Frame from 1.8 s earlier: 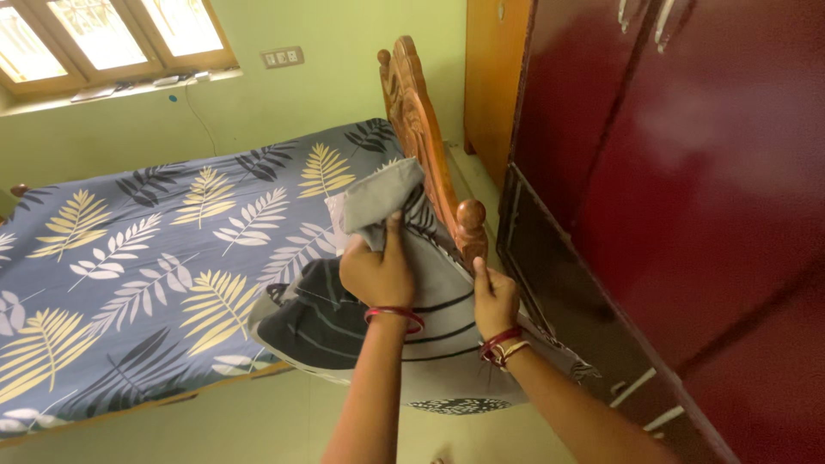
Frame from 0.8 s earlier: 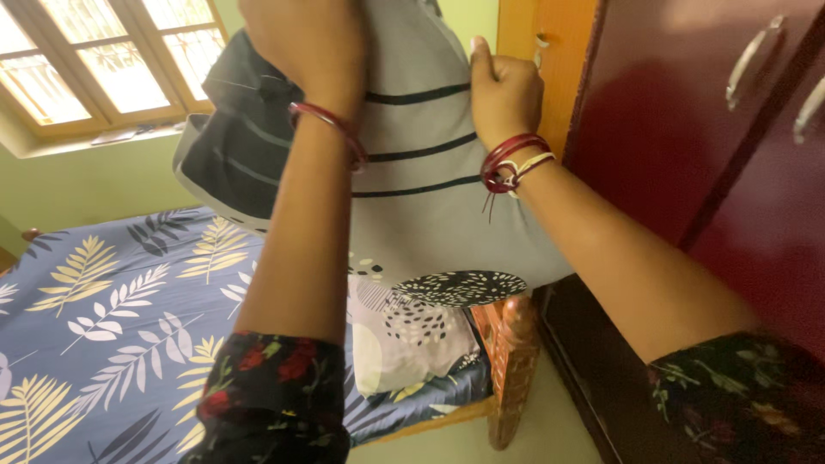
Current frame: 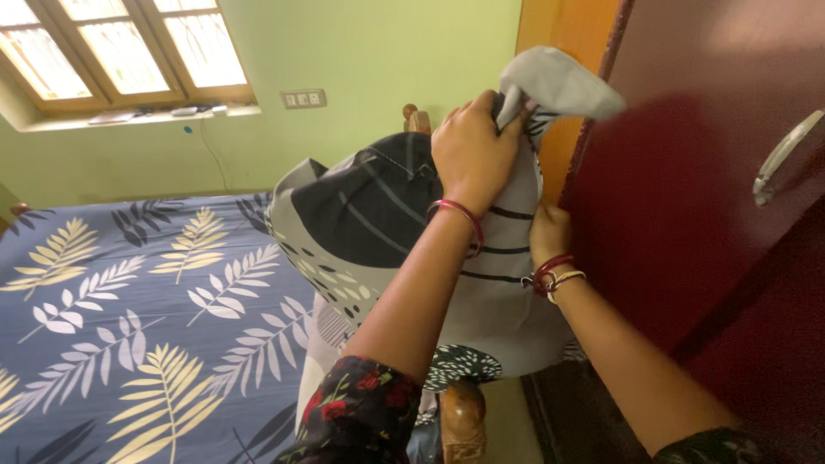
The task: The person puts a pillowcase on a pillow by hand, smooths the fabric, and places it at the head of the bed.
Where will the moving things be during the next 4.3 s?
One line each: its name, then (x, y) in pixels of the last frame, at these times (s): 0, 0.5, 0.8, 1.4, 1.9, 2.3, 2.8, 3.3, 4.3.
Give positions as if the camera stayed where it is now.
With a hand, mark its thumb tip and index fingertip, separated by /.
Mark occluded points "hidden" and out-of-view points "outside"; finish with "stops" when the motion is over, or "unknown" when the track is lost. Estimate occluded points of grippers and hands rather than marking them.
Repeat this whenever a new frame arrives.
pillow in grey and black patterned pillowcase: (432, 290) (447, 277) (456, 273) (473, 254) (473, 222) (464, 222) (470, 245) (477, 245) (477, 266)
left hand: (525, 107)/(494, 114) (497, 102)/(470, 77) (355, 120)/(313, 117) (362, 117)/(353, 120) (346, 97)/(345, 78) (318, 94)/(304, 89) (356, 159)/(370, 167) (370, 181)/(382, 178) (393, 242)/(394, 261)
right hand: (544, 201)/(538, 210) (503, 128)/(524, 102) (536, 118)/(540, 117) (591, 99)/(589, 89) (589, 47)/(581, 56) (571, 82)/(567, 102) (570, 97)/(578, 95) (487, 142)/(495, 140) (433, 225)/(441, 220)

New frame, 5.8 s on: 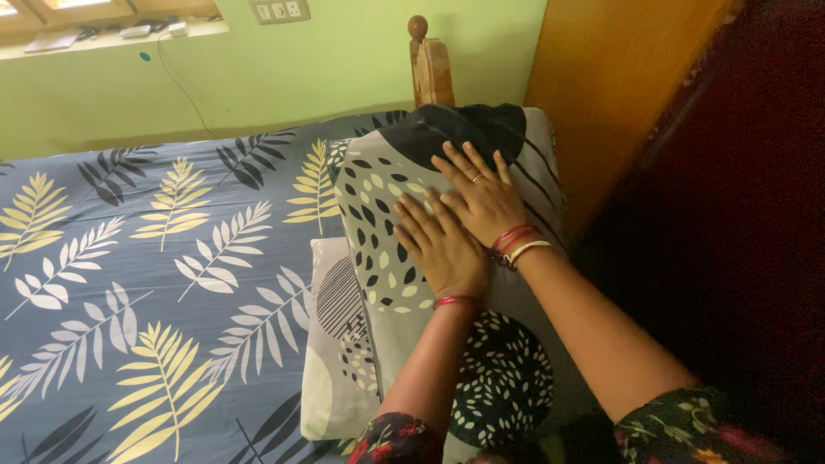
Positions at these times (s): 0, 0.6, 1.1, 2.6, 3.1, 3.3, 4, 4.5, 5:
pillow in grey and black patterned pillowcase: (464, 268) (456, 266) (460, 262) (446, 262) (444, 260) (443, 265) (457, 270) (448, 220) (437, 224)
left hand: (460, 222)/(425, 192) (475, 231)/(445, 192) (494, 226)/(438, 184) (488, 227)/(471, 194) (476, 229)/(461, 188) (439, 226)/(405, 192) (322, 166)/(337, 166) (290, 66)/(282, 83) outside/(226, 23)
right hand: (445, 197)/(438, 157) (468, 205)/(450, 186) (486, 188)/(491, 153) (571, 191)/(567, 190) (461, 222)/(466, 180) (463, 221)/(472, 177) (538, 199)/(546, 199) (577, 143)/(573, 140) (580, 131)/(570, 141)

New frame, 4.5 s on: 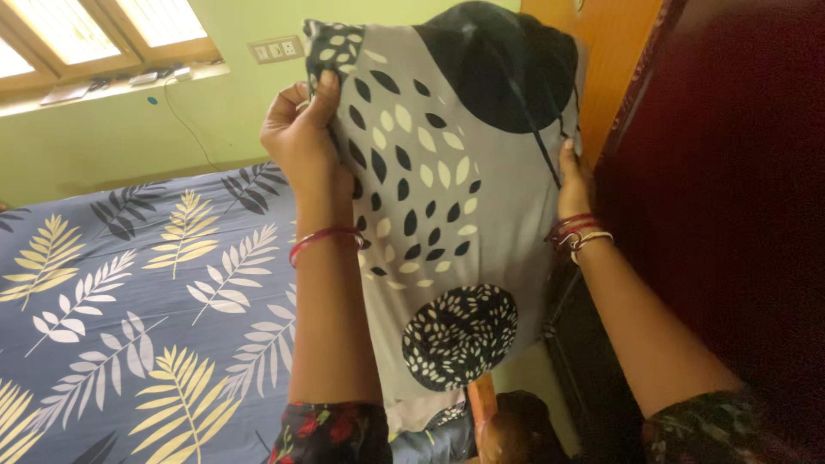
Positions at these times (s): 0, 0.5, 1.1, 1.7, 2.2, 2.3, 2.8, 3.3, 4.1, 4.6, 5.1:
pillow in grey and black patterned pillowcase: (458, 213) (449, 215) (390, 280) (424, 303) (471, 294) (473, 292) (476, 294) (475, 309) (525, 305) (527, 308) (518, 300)
left hand: (327, 80)/(320, 94) (290, 20)/(285, 45) (428, 104)/(401, 116) (493, 137)/(467, 142) (417, 232)/(414, 224) (413, 235)/(409, 230) (445, 185)/(433, 177) (436, 231)/(436, 230) (494, 196)/(490, 189) (466, 226)/(456, 203) (547, 274)/(538, 237)
right hand: (569, 143)/(566, 143) (571, 133)/(563, 144) (558, 135)/(556, 129) (485, 123)/(483, 134) (562, 142)/(551, 156) (571, 144)/(560, 158) (624, 135)/(605, 164) (647, 159)/(630, 192) (556, 217)/(560, 226) (547, 213)/(550, 215) (539, 261)/(537, 239)

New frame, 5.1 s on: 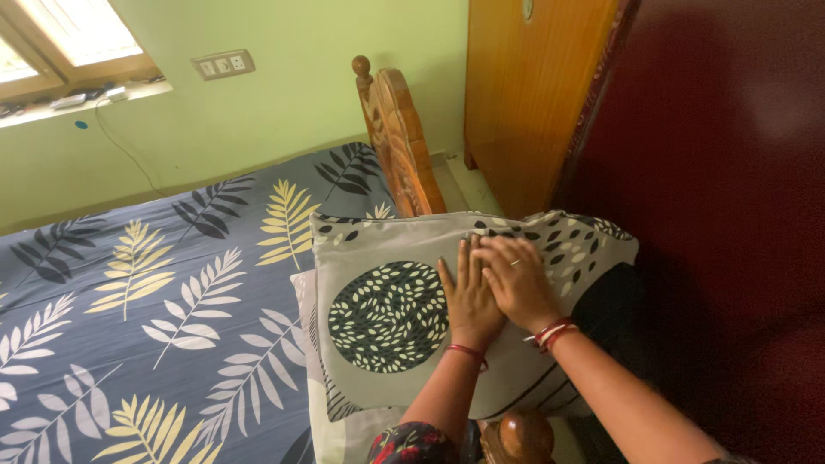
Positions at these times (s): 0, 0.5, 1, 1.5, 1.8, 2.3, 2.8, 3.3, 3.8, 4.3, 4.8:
pillow in grey and black patterned pillowcase: (473, 309) (472, 312) (484, 315) (492, 318) (486, 315) (479, 316) (476, 318) (470, 317) (470, 313) (463, 312) (460, 306)
left hand: (497, 279)/(483, 244) (490, 292)/(488, 276) (505, 287)/(500, 275) (525, 276)/(512, 259) (528, 274)/(518, 255) (545, 291)/(546, 263) (539, 289)/(536, 263) (540, 306)/(543, 284) (530, 316)/(543, 299) (477, 299)/(465, 270) (480, 319)/(475, 304)
right hand: (488, 267)/(482, 246) (502, 270)/(505, 264) (552, 271)/(554, 262) (576, 259)/(581, 259) (580, 268)/(583, 267) (605, 255)/(611, 252) (606, 282)/(608, 280) (601, 228)/(599, 227) (584, 214)/(586, 210) (503, 281)/(498, 246) (484, 306)/(489, 290)

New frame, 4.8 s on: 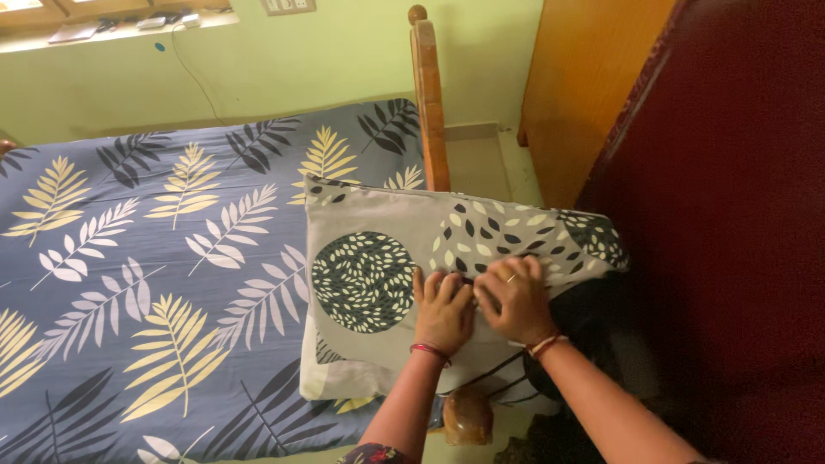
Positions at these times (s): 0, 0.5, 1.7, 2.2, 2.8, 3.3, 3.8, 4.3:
pillow in grey and black patterned pillowcase: (454, 286) (458, 284) (439, 275) (436, 276) (436, 273) (440, 262) (443, 267) (445, 272)
left hand: (472, 303)/(471, 287) (462, 305)/(465, 290) (386, 285)/(375, 265) (376, 292)/(376, 290) (381, 288)/(381, 284) (347, 231)/(337, 205) (331, 218)/(330, 213) (315, 236)/(314, 229)
right hand: (475, 291)/(484, 276) (479, 305)/(485, 296) (451, 279)/(444, 259) (451, 277)/(443, 259) (397, 257)/(403, 221) (396, 257)/(404, 216) (407, 258)/(411, 221) (410, 259)/(414, 224)

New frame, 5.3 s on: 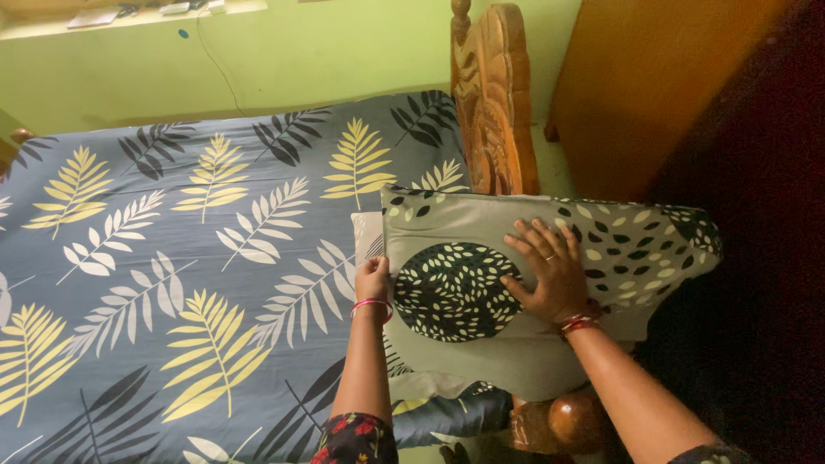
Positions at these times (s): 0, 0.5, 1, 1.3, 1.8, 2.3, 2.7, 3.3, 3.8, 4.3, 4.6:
left hand: (386, 259)/(387, 261) (408, 252)/(407, 237) (405, 271)/(407, 257) (408, 278)/(405, 264) (401, 289)/(403, 278) (409, 300)/(399, 287) (401, 294)/(403, 290) (396, 318)/(387, 305) (392, 317)/(390, 317) (401, 358)/(394, 355) (403, 344)/(393, 338)

